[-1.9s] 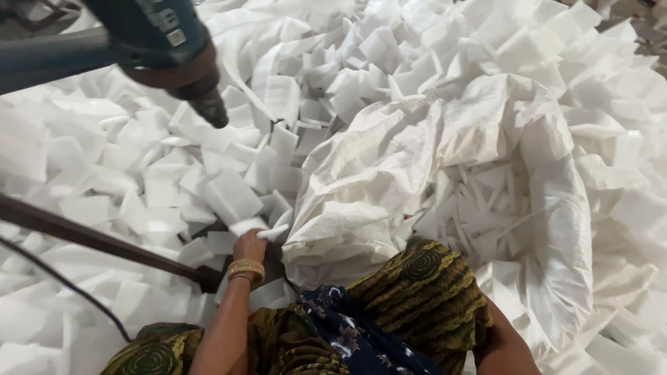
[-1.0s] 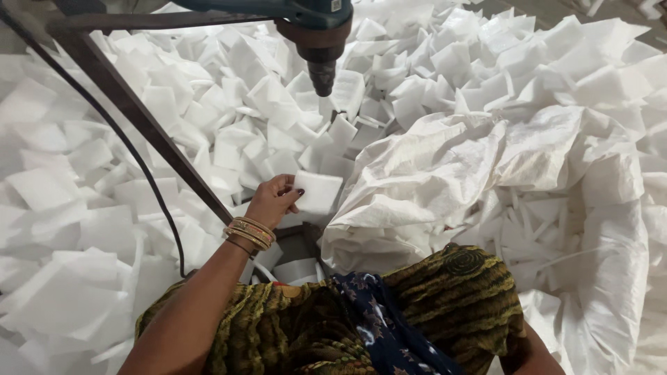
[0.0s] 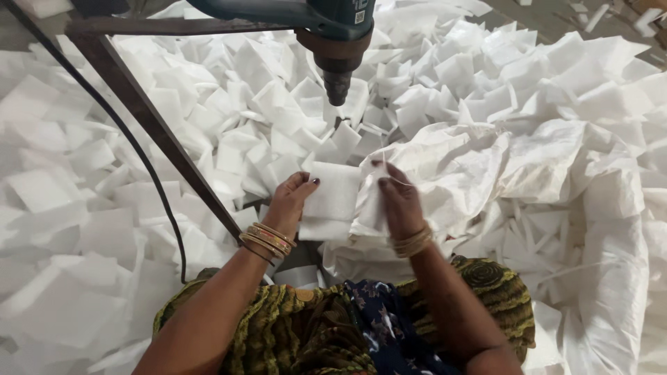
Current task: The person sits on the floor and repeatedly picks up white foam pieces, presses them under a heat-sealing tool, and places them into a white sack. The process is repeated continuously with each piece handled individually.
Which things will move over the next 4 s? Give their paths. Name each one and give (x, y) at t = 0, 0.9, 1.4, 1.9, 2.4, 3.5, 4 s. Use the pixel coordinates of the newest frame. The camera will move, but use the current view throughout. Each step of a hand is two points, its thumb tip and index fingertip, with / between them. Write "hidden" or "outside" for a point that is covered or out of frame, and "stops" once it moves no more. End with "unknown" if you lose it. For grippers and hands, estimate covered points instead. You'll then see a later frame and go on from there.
square white foam piece: (332, 192) (327, 196) (329, 193) (315, 142) (323, 172) (314, 190) (348, 180)
triangular white foam piece: (371, 200) (354, 193) (355, 186) (339, 132) (347, 166) (326, 157) (318, 176)
left hand: (316, 181)/(317, 179) (322, 191)/(323, 183) (320, 186)/(321, 180) (304, 120)/(306, 114) (315, 167)/(311, 158) (280, 162)/(275, 158) (305, 143)/(318, 164)
right hand: (384, 182)/(381, 165) (360, 193)/(355, 177) (383, 191)/(352, 168) (381, 108)/(331, 108) (371, 185)/(350, 141) (336, 211)/(340, 187) (358, 176)/(357, 159)

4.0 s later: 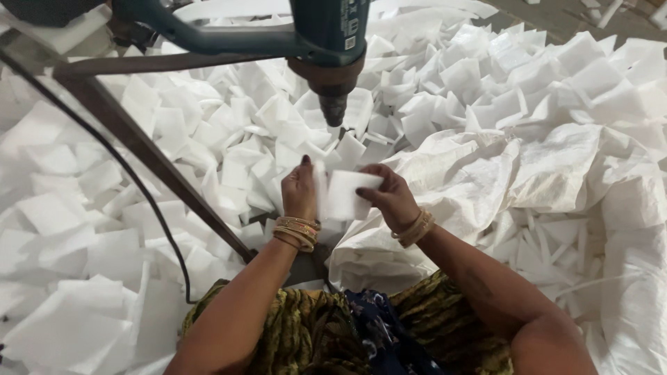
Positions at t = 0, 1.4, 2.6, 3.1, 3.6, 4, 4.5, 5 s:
square white foam piece: (350, 195) (345, 201) (351, 219) (389, 224) hidden hidden hidden hidden
triangular white foam piece: (320, 190) (319, 200) (322, 219) (365, 232) hidden hidden hidden hidden
square white foam piece: hidden hidden hidden (333, 219) (333, 219) (333, 219) (319, 218) (334, 227)
left hand: (306, 157)/(319, 177) (308, 167)/(333, 180) (320, 201)/(332, 187) (301, 191)/(304, 186) (285, 223)/(282, 225) (327, 234)/(319, 215) (324, 225)/(324, 223) (331, 235)/(331, 223)
right hand: (360, 190)/(359, 173) (355, 191)/(350, 182) (386, 215)/(383, 189) (407, 198)/(410, 196) (518, 189)/(507, 175) (507, 265)/(502, 260) (510, 294)/(505, 289) (496, 279)/(492, 272)

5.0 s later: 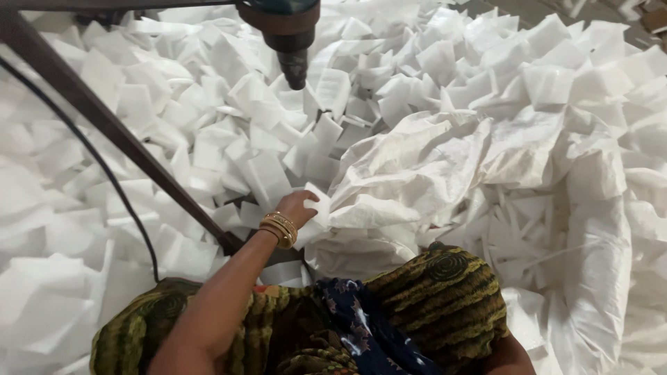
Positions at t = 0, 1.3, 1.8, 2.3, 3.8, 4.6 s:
square white foam piece: (318, 206) (298, 177) (311, 186) (318, 186) (296, 142) (292, 183)
triangular white foam piece: hidden (349, 185) (339, 185) (342, 182) (318, 127) (309, 179)
left hand: (314, 213)/(314, 201) (293, 200)/(292, 165) (318, 206)/(314, 165) (320, 204)/(316, 161) (293, 149)/(281, 103) (299, 203)/(285, 156)
right hand: (477, 256)/(473, 250) (360, 191)/(364, 173) (350, 198)/(348, 180) (350, 192)/(347, 170) (355, 135)/(318, 110) (317, 212)/(317, 158)

